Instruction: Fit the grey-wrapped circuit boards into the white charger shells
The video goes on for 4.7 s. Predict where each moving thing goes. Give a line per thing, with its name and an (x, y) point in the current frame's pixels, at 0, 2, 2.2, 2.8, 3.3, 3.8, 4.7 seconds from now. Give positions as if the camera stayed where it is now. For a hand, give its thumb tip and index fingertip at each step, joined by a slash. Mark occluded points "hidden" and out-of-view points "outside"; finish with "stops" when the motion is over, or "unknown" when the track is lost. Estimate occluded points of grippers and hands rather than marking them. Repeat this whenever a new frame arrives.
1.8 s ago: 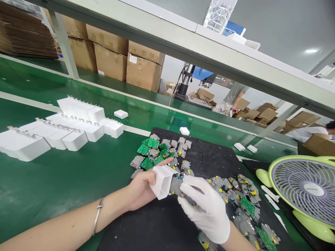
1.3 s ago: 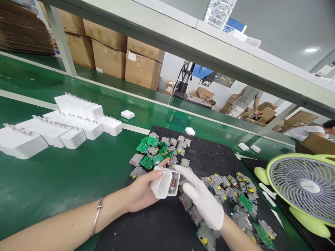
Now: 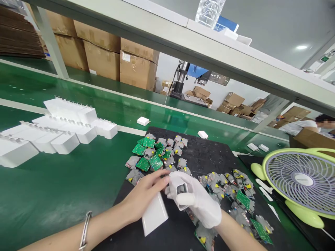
white charger shell: (180, 190) hidden hidden (199, 152) (204, 130) stops
white charger shell: (154, 215) (156, 225) (156, 225) (156, 225) (156, 225) (158, 220) (161, 183)
grey-wrapped circuit board: hidden hidden hidden hidden hidden (193, 145) (174, 185)
left hand: (170, 180)/(172, 173) (177, 201)/(177, 211) (178, 202)/(177, 211) (175, 207)/(176, 218) (175, 224)/(173, 221) outside/(178, 214) (166, 186)/(172, 171)

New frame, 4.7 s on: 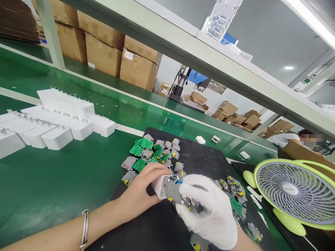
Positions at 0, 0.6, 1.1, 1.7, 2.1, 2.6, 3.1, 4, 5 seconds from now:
white charger shell: (161, 187) (166, 186) (167, 185) (169, 187) (169, 188) (171, 189) (183, 201) (184, 196) hidden
grey-wrapped circuit board: (175, 190) (172, 195) (172, 190) (173, 192) (174, 196) (173, 194) (175, 205) (170, 217) hidden
left hand: (164, 190)/(172, 175) (167, 194)/(178, 179) (165, 192)/(178, 174) (166, 197)/(179, 175) (166, 195)/(178, 178) (166, 194)/(180, 176) (171, 222)/(187, 189) (183, 239)/(174, 178) (172, 198)/(180, 178)
right hand: (185, 199)/(182, 189) (182, 204)/(178, 199) (179, 197)/(177, 193) (179, 202)/(178, 199) (181, 209)/(182, 207) (177, 204)/(176, 201) (177, 206)/(169, 184) (164, 230)/(166, 193) (182, 193)/(201, 173)

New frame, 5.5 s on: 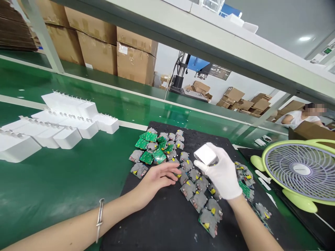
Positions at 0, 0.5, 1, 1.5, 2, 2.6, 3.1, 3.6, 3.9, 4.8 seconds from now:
white charger shell: (206, 155) (206, 160) (274, 141) stops
white charger shell: (111, 121) (111, 121) (111, 121) (119, 125) (123, 127) (155, 142) (165, 157) (174, 162) (174, 162) (184, 173)
white charger shell: (107, 125) (107, 125) (111, 126) (115, 127) (119, 128) (147, 141) (157, 156) (161, 166) (161, 166) (165, 174)
grey-wrapped circuit board: hidden hidden hidden hidden hidden (193, 147) (189, 145) (180, 171) (180, 170) (180, 176)
left hand: (172, 180)/(180, 166) (138, 138)/(141, 129) (115, 130)/(110, 120) (119, 130)/(113, 124) (127, 132)/(115, 119) (140, 131)/(152, 134) (153, 142)/(166, 144) (159, 153)/(170, 152) (160, 155)/(169, 151) (166, 157)/(175, 164)
right hand: (196, 162)/(206, 146) (207, 157)/(208, 149) (203, 144)/(203, 140) (206, 158)/(203, 153) (201, 147)/(200, 145) (190, 147)/(192, 143) (191, 151)/(191, 142) (186, 177)/(186, 169) (186, 176)/(185, 170) (183, 173)/(174, 158)

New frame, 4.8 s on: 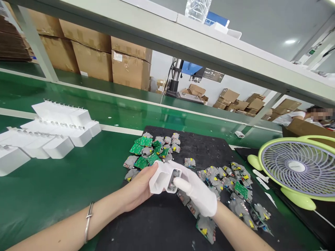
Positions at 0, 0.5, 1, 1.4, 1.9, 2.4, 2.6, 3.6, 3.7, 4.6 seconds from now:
white charger shell: (174, 177) (192, 160) (193, 164) (192, 164) (200, 155) (204, 146) (205, 144) (211, 133) stops
white charger shell: (160, 178) (157, 168) (159, 172) (159, 171) (159, 171) (158, 171) (159, 173) (164, 174) (163, 172) (162, 170)
grey-wrapped circuit board: (174, 181) (199, 162) (195, 163) (192, 163) hidden hidden hidden hidden hidden hidden
grey-wrapped circuit board: (190, 162) (190, 162) (190, 162) (190, 162) (190, 162) (190, 162) (190, 162) (191, 159) (190, 162) (183, 173)
left hand: (160, 162)/(169, 168) (155, 155)/(165, 160) (158, 158)/(166, 162) (157, 157)/(165, 162) (158, 157)/(166, 162) (158, 157)/(165, 162) (158, 158)/(165, 164) (166, 189)/(164, 165) (166, 186)/(165, 162) (166, 183)/(165, 162)
right hand: (176, 177)/(168, 162) (197, 153)/(187, 153) (197, 151)/(192, 150) (199, 151)/(188, 151) (202, 147)/(200, 144) unknown

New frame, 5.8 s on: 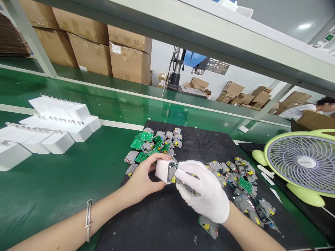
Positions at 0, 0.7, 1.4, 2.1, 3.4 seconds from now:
white charger shell: (165, 171) (164, 174) (177, 186) (167, 196) (183, 188)
grey-wrapped circuit board: (175, 173) (172, 175) (180, 187) (166, 200) (183, 176)
left hand: (166, 180)/(170, 162) (168, 182)/(172, 163) (178, 199)/(175, 174) (182, 212)/(179, 179) (178, 185)/(177, 183)
right hand: (182, 179)/(175, 176) (179, 183)/(172, 178) (177, 187)/(165, 172) (163, 205)/(154, 190) (181, 163)/(159, 178)

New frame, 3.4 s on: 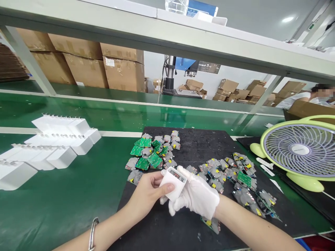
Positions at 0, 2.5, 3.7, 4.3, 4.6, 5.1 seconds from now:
white charger shell: (173, 184) (214, 119) stops
white charger shell: hidden (78, 104) (168, 170) (170, 168) (170, 168) (176, 177)
pair of white charger shells: hidden (73, 121) (152, 176) (153, 177) (154, 176) (158, 179)
grey-wrapped circuit board: hidden (174, 143) (180, 162) (176, 176) (175, 173) (177, 177)
left hand: (175, 185)/(176, 183) (68, 119)/(64, 107) (142, 170)/(160, 164) (142, 172)/(158, 165) (145, 171)/(161, 166) (152, 170)/(167, 169)
right hand: (178, 164)/(158, 180) (175, 151)/(172, 142) (188, 168)/(185, 163) (182, 184)/(181, 180) (182, 181)/(176, 175) (182, 172)/(171, 159)

